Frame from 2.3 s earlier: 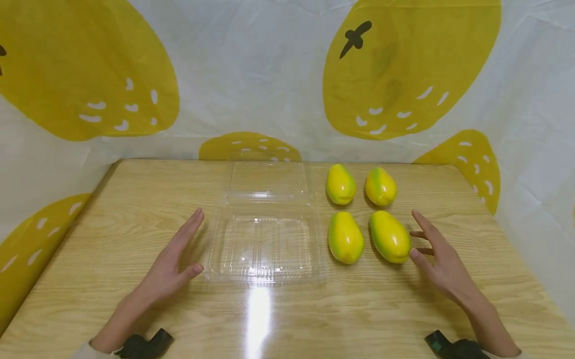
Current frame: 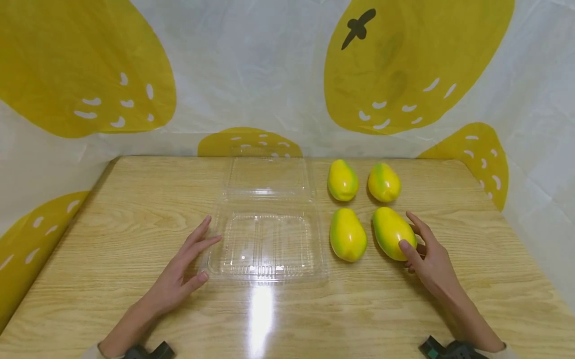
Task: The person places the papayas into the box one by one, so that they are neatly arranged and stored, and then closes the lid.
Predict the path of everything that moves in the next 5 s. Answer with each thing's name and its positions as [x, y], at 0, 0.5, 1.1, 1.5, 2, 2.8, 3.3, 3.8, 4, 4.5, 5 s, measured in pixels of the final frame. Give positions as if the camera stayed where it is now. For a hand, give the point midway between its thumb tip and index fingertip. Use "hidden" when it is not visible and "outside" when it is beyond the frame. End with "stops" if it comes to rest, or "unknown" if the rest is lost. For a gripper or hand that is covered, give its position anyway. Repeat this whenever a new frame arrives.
yellow-green papaya: [394, 234] [394, 234] [395, 234] [397, 219] [373, 207] [324, 189] [293, 180] [268, 175] [253, 178] [245, 192] [237, 206]
right hand: [411, 229] [406, 231] [408, 232] [412, 222] [391, 212] [338, 194] [306, 188] [280, 183] [266, 185] [254, 198] [246, 210]

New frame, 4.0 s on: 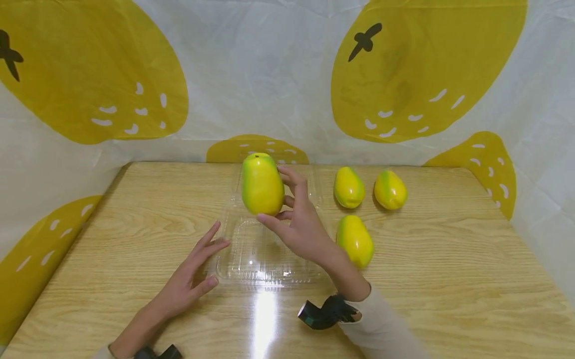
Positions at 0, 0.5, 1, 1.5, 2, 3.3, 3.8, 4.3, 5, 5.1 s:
yellow-green papaya: [262, 185] [253, 198] [245, 212] [245, 219] stops
right hand: [275, 193] [262, 204] [254, 216] [254, 221] [254, 223] [257, 219] [258, 219] [258, 217] [285, 212] [294, 210]

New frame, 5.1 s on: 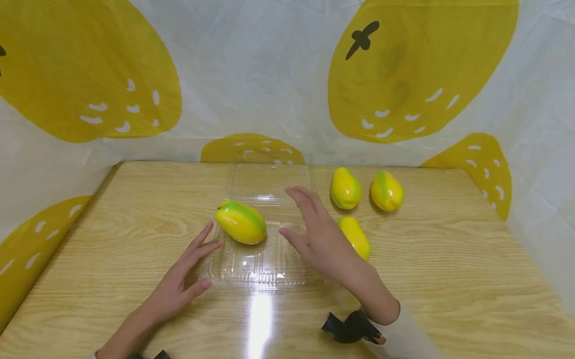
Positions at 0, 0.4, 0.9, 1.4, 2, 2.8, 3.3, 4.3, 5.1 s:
yellow-green papaya: [356, 238] [356, 238] [356, 238] [356, 238] [356, 238] [351, 246] [349, 247] [348, 250] [348, 244]
right hand: [289, 211] [324, 212] [357, 219] [370, 228] [365, 236] [361, 237] [358, 238] [356, 242] [360, 238]

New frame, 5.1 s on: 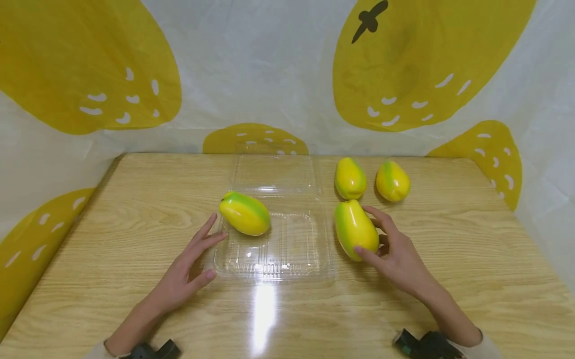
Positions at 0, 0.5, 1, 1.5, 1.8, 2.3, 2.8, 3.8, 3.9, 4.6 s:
yellow-green papaya: [356, 230] [358, 211] [346, 196] [332, 188] [318, 188] [302, 191] [296, 197] [292, 207] [292, 208] [291, 212]
right hand: [366, 230] [370, 214] [360, 204] [345, 199] [330, 198] [313, 199] [307, 205] [300, 215] stops

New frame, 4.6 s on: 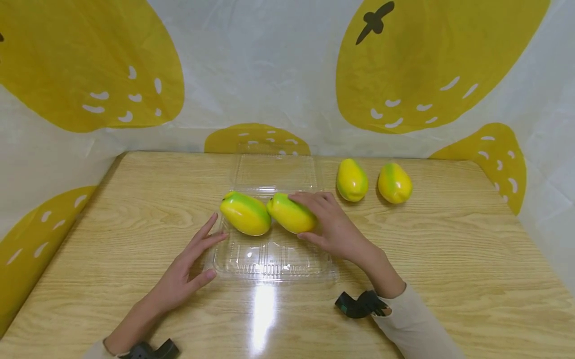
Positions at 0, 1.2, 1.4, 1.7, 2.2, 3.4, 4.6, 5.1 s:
right hand: [300, 219] [301, 219] [301, 219] [301, 219] [301, 219] [331, 194] [379, 176] [404, 168]

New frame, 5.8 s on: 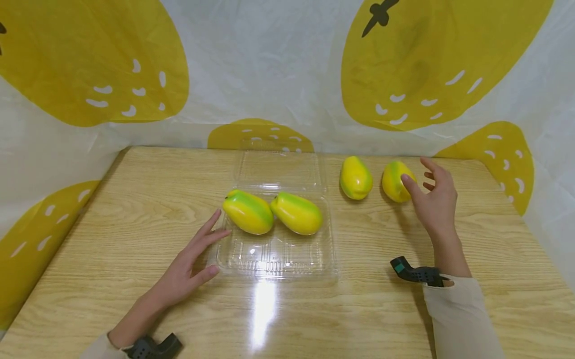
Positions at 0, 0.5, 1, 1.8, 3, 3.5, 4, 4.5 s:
yellow-green papaya: [398, 182] [398, 182] [397, 181] [394, 181] [394, 164] [383, 160] [363, 166] [339, 174]
right hand: [421, 167] [421, 171] [413, 174] [409, 179] [410, 166] [396, 164] [375, 171] [355, 181]

